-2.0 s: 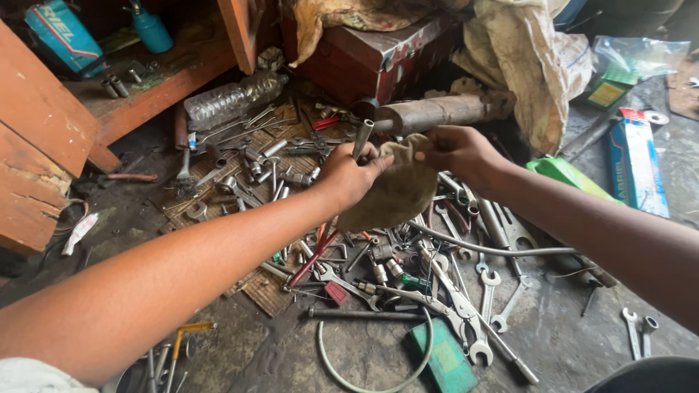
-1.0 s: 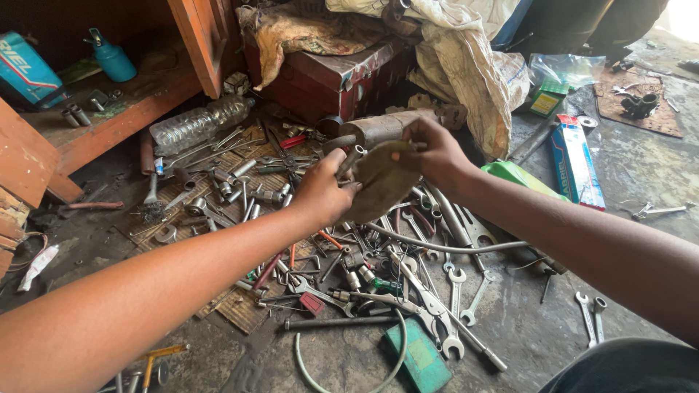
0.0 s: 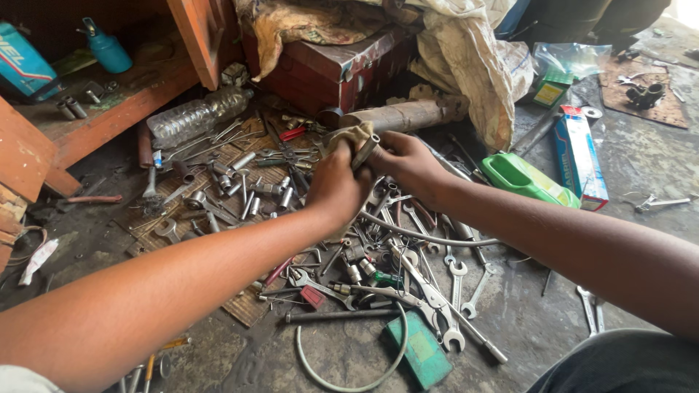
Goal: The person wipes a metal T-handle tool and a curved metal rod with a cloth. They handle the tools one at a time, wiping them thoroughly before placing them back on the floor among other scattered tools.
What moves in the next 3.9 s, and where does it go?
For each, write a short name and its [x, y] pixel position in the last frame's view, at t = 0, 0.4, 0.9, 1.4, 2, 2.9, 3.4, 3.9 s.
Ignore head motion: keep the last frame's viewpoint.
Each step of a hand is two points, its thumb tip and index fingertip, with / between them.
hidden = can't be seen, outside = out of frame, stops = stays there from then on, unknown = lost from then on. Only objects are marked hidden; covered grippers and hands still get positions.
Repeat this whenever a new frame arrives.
red T-handle socket wrench: [330, 202] [319, 192] [314, 194] [343, 189] [350, 213] [399, 206] [403, 165] [358, 158]
dirty olive-brown cloth: [352, 147] [370, 162] [407, 177] [377, 227] [367, 271] [457, 225] [420, 184] [477, 136]
left hand: [362, 172]/[355, 161] [346, 161]/[335, 145] [336, 145]/[329, 161] [357, 125]/[365, 155] [375, 129]/[378, 164] [335, 217]/[328, 206] [332, 221]/[323, 227] [315, 195]/[305, 208]
right hand: [366, 150]/[363, 142] [395, 149]/[399, 144] [404, 150]/[406, 142] [371, 181]/[361, 176] [373, 233]/[351, 229] [400, 212]/[393, 202] [412, 146]/[408, 152] [499, 106]/[490, 108]

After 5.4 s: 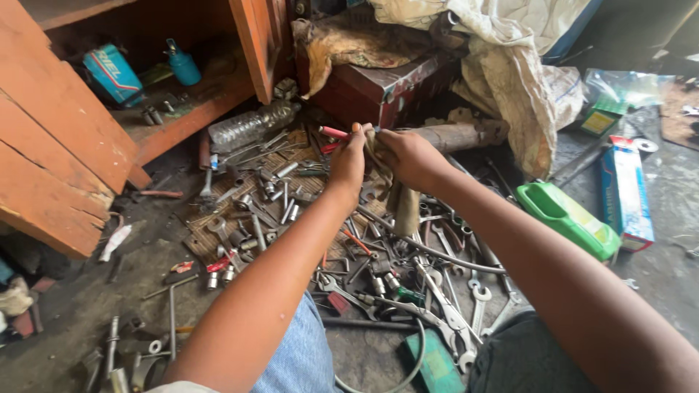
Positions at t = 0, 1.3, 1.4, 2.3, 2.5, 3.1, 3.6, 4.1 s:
red T-handle socket wrench: [355, 142] [363, 132] [377, 131] [385, 136] [384, 138] [385, 132] [383, 128] [383, 142]
dirty olive-brown cloth: [395, 186] [412, 200] [417, 186] [411, 189] [426, 193] [415, 162] [432, 204] [423, 201]
left hand: [355, 126]/[374, 127] [369, 116]/[378, 136] [388, 114]/[393, 137] [386, 116]/[394, 132] [382, 116]/[388, 139] [397, 116]/[405, 138] [393, 117]/[396, 115] [387, 128]/[388, 141]
right hand: [382, 157]/[383, 147] [406, 154]/[393, 149] [413, 150]/[405, 148] [427, 154]/[409, 152] [438, 154]/[420, 154] [409, 140]/[413, 135] [415, 145]/[402, 153] [403, 169]/[401, 174]

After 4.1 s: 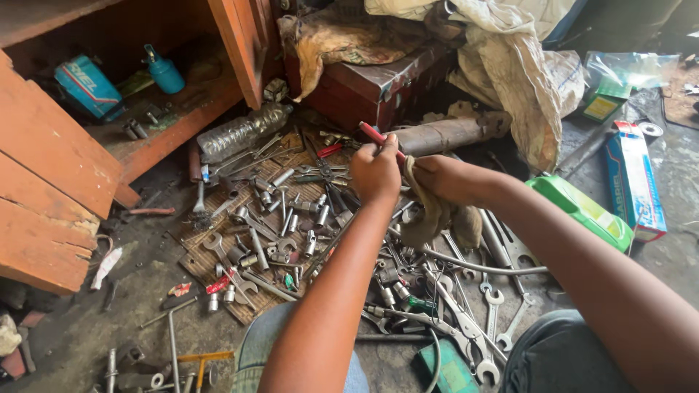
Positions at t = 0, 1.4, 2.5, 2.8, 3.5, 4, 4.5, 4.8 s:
red T-handle socket wrench: [388, 150] [415, 138] [410, 139] [417, 142] [351, 181] [367, 149] [361, 144] [367, 152]
dirty olive-brown cloth: [435, 210] [446, 183] [419, 167] [425, 194] [470, 139] [471, 156] [416, 149] [412, 194]
left hand: [392, 135]/[394, 147] [417, 150]/[425, 138] [410, 160]/[414, 155] [419, 172]/[417, 169] [355, 183]/[352, 185] [373, 150]/[369, 148] [392, 133]/[379, 146] [402, 141]/[397, 149]
right hand: [412, 177]/[408, 182] [432, 129]/[422, 133] [420, 148]/[409, 135] [424, 152]/[417, 142] [536, 65]/[514, 78] [491, 101]/[487, 104] [459, 109]/[445, 109] [443, 114]/[423, 127]

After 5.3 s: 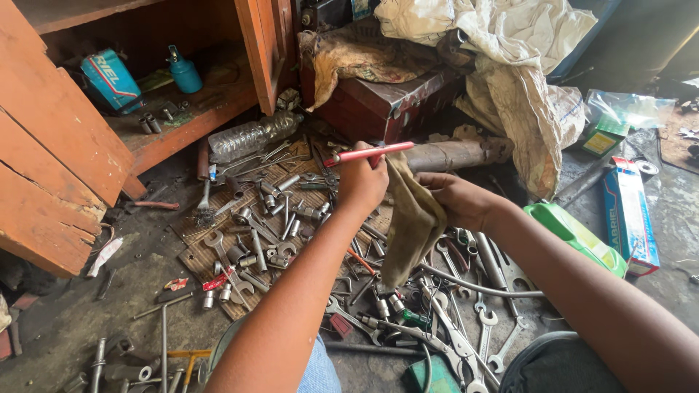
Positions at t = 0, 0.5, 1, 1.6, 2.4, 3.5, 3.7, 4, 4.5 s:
red T-handle socket wrench: [371, 160] [370, 164] [401, 153] [415, 154] [400, 168] [417, 166] [422, 168] [412, 167] [421, 173]
dirty olive-brown cloth: [411, 218] [444, 187] [435, 190] [407, 228] [436, 245] [444, 195] [449, 220] [455, 261] [445, 247]
left hand: [382, 155]/[372, 157] [375, 167]/[372, 167] [406, 160]/[406, 155] [399, 172]/[401, 158] [396, 181]/[399, 169] [412, 178]/[407, 182] [398, 187]/[404, 176] [395, 192]/[399, 182] [397, 183]/[398, 180]
right hand: [416, 191]/[403, 187] [477, 128]/[457, 132] [451, 159]/[439, 152] [421, 162]/[405, 164] [413, 190]/[422, 189] [441, 162]/[439, 166] [455, 161]/[437, 168] [428, 168]/[442, 171] [454, 169]/[433, 186]

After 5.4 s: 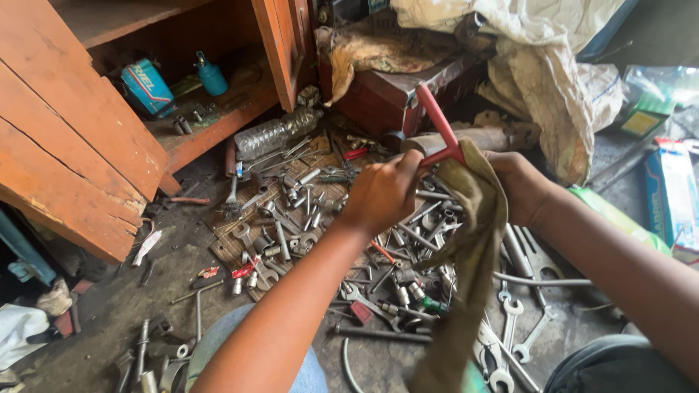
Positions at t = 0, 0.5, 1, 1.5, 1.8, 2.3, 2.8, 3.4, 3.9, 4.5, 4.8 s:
red T-handle socket wrench: [435, 158] [417, 148] [394, 158] [431, 163] [456, 152] [450, 151] [447, 167] [459, 165] [450, 176] [453, 188] [459, 153]
dirty olive-brown cloth: [472, 240] [451, 163] [474, 238] [447, 167] [449, 204] [458, 205] [464, 196] [469, 176] [459, 221] [448, 212] [460, 212]
left hand: [410, 173]/[413, 163] [414, 160]/[412, 165] [397, 157]/[407, 163] [428, 184]/[440, 159] [455, 181]/[459, 153] [424, 155]/[424, 140] [421, 166]/[447, 122] [487, 193]/[490, 210] [413, 166]/[416, 161] [434, 177]/[437, 156] [461, 185]/[461, 128]
right hand: [473, 158]/[449, 165] [459, 147]/[460, 150] [473, 159]/[463, 157] [461, 159]/[445, 149] [461, 151]/[452, 148] [452, 170]/[439, 158] [458, 176]/[442, 172] [459, 167]/[455, 159] [458, 190]/[450, 173] [454, 191]/[444, 174] [468, 151]/[460, 142]

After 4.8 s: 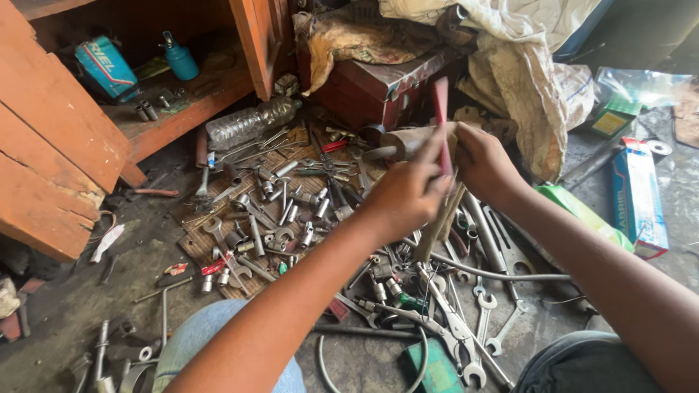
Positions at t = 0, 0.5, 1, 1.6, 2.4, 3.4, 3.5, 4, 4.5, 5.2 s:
red T-handle socket wrench: [443, 147] [429, 184] [435, 178] [417, 179] [435, 175] [425, 154] [425, 148] [456, 166] [432, 149] [432, 174]
dirty olive-brown cloth: [441, 207] [435, 224] [429, 216] [423, 232] [430, 225] [429, 240] [430, 233] [454, 205] [442, 164] [433, 208]
left hand: [445, 180]/[446, 121] [444, 170]/[445, 168] [389, 135]/[386, 126] [426, 151]/[413, 157] [402, 165]/[417, 142] [408, 170]/[438, 161] [414, 169]/[442, 156] [419, 138]/[442, 123] [455, 161]/[451, 175] [412, 176]/[406, 138]
right hand: [452, 145]/[444, 136] [425, 191]/[418, 179] [419, 197]/[410, 190] [402, 199]/[394, 188] [412, 187]/[405, 174] [419, 189]/[408, 182] [420, 183]/[410, 176] [443, 173]/[437, 169] [437, 166]/[439, 149] [419, 185]/[417, 180]

